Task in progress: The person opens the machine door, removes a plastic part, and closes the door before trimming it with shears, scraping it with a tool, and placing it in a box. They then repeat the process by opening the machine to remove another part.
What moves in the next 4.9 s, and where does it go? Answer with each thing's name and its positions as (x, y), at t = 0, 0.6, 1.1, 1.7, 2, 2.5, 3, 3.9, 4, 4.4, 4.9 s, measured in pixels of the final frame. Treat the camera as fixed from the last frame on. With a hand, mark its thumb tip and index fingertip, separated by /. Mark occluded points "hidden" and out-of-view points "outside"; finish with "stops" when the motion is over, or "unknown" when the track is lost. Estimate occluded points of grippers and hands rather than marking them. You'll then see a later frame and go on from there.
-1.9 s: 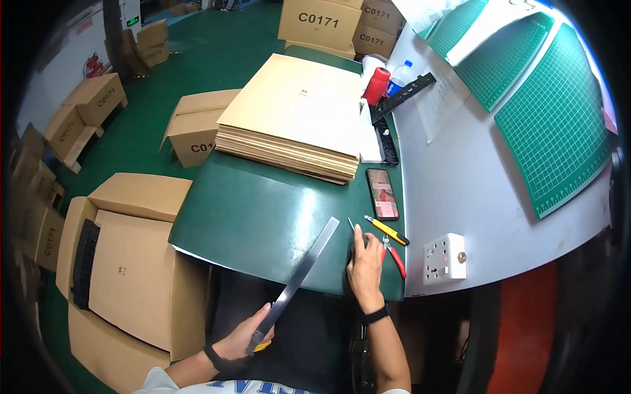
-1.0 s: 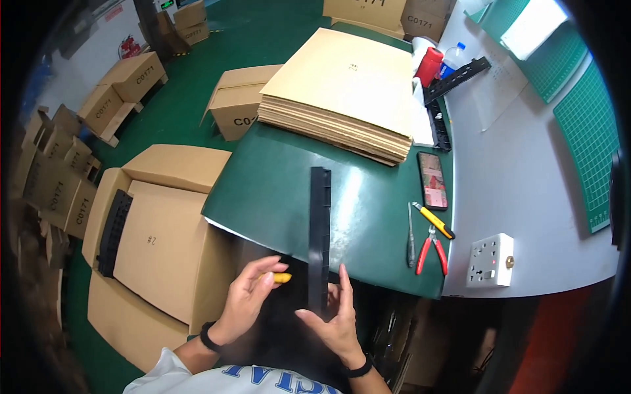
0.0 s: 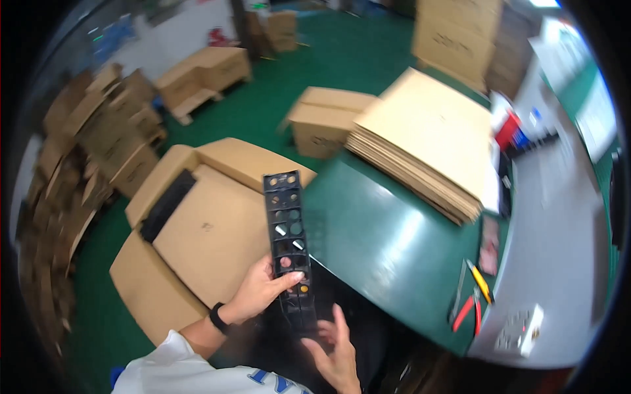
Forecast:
long black perforated plastic part: (289, 251) (174, 197) (177, 200) (177, 199) (167, 206) stops
left hand: (298, 272)/(294, 257) (179, 209)/(174, 201) (179, 208)/(173, 201) (179, 205)/(175, 199) (203, 201)/(196, 195) (405, 351)/(406, 343) (398, 351)/(397, 344) (406, 369)/(408, 359) (407, 369)/(409, 359) (409, 368)/(410, 360) (418, 365)/(416, 359)
right hand: (307, 342)/(340, 308) (333, 334)/(344, 312) (345, 330)/(353, 310) (357, 321)/(361, 309) (352, 320)/(356, 309) (480, 387)/(510, 376) (513, 385)/(539, 377) unknown

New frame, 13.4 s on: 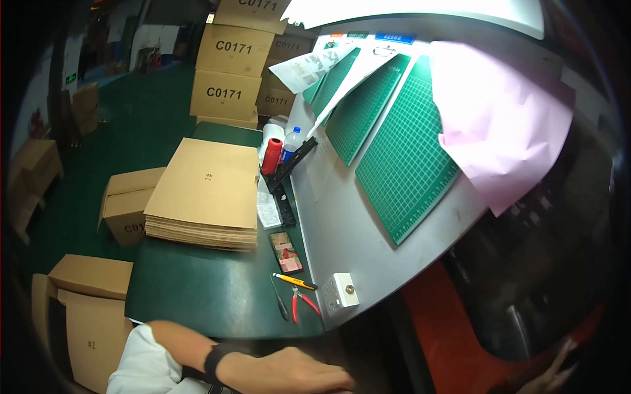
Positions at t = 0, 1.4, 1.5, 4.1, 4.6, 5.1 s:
orange machine door with window and black handle: (508, 286) (525, 196) (520, 193) (469, 302) (513, 229) (499, 189)
yellow utility knife: hidden (549, 277) (546, 277) hidden hidden (538, 284)
left hand: outside/(344, 389) (577, 248)/(565, 245) (575, 247)/(562, 244) unknown
right hand: (568, 337)/(577, 338) (506, 312)/(545, 276) (515, 311)/(543, 283) unknown

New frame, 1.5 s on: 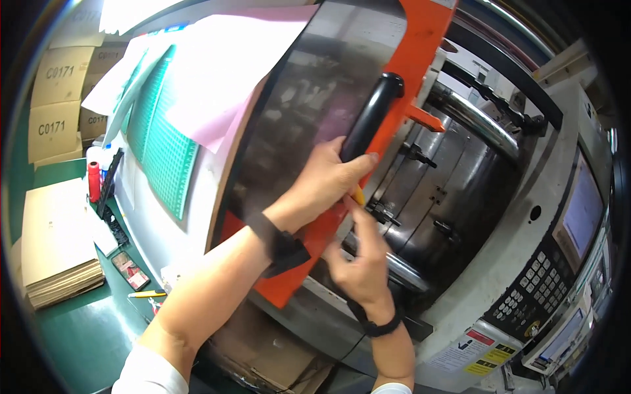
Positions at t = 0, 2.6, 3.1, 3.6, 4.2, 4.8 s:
orange machine door with window and black handle: (317, 133) (319, 248) (333, 169) (308, 139) (283, 137) (273, 191)
yellow utility knife: (358, 196) hidden hidden (344, 205) (345, 205) (340, 183)

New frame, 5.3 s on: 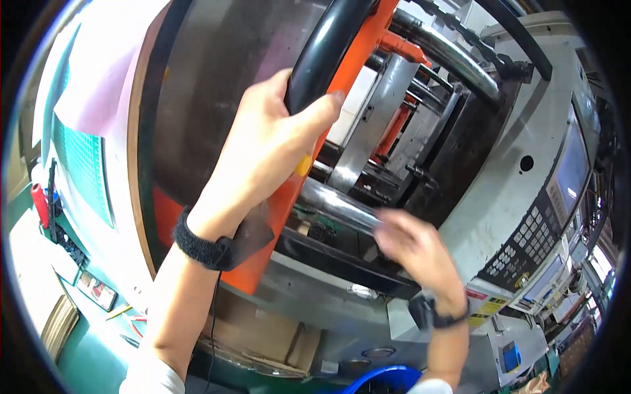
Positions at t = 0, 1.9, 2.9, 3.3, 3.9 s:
long black perforated plastic part: hidden (513, 277) (551, 222) (395, 366) (153, 387)
orange machine door with window and black handle: (251, 108) (316, 91) (341, 108) (296, 137) (296, 137)
left hand: (347, 98)/(326, 107) (425, 142)/(406, 130) (524, 252)/(516, 235) (489, 257)/(479, 237) outside
right hand: (387, 238)/(389, 214) (463, 304)/(455, 280) (479, 364)/(495, 341) (411, 319)/(443, 322) outside/(176, 388)

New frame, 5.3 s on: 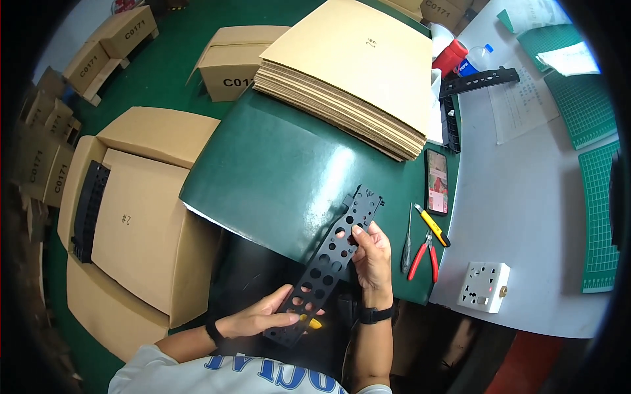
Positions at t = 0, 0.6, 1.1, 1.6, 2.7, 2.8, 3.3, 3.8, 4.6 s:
long black perforated plastic part: (326, 266) (323, 256) (324, 252) (327, 248) (321, 243) (316, 238) (294, 237) (289, 240) (300, 243)
thin dark scraping tool: (407, 243) (407, 243) (407, 243) (407, 243) (411, 245) (414, 250) (374, 268) (334, 241) (347, 238)
yellow utility knife: (309, 321) (308, 311) (312, 305) (318, 301) (300, 300) (295, 297) (272, 311) (269, 312) (283, 314)
left hand: (299, 319)/(312, 293) (299, 299)/(309, 286) (302, 294)/(311, 281) (307, 290)/(317, 279) (288, 257)/(306, 270) (284, 255)/(303, 274) (266, 274)/(275, 299) (262, 276)/(271, 302) (284, 272)/(288, 299)
right hand: (356, 227)/(353, 218) (365, 236)/(374, 220) (412, 262)/(438, 259) (420, 269)/(437, 261) (410, 250)/(416, 250) (407, 256)/(412, 257) (375, 273)/(369, 269) (310, 247)/(329, 240) (333, 238)/(338, 236)

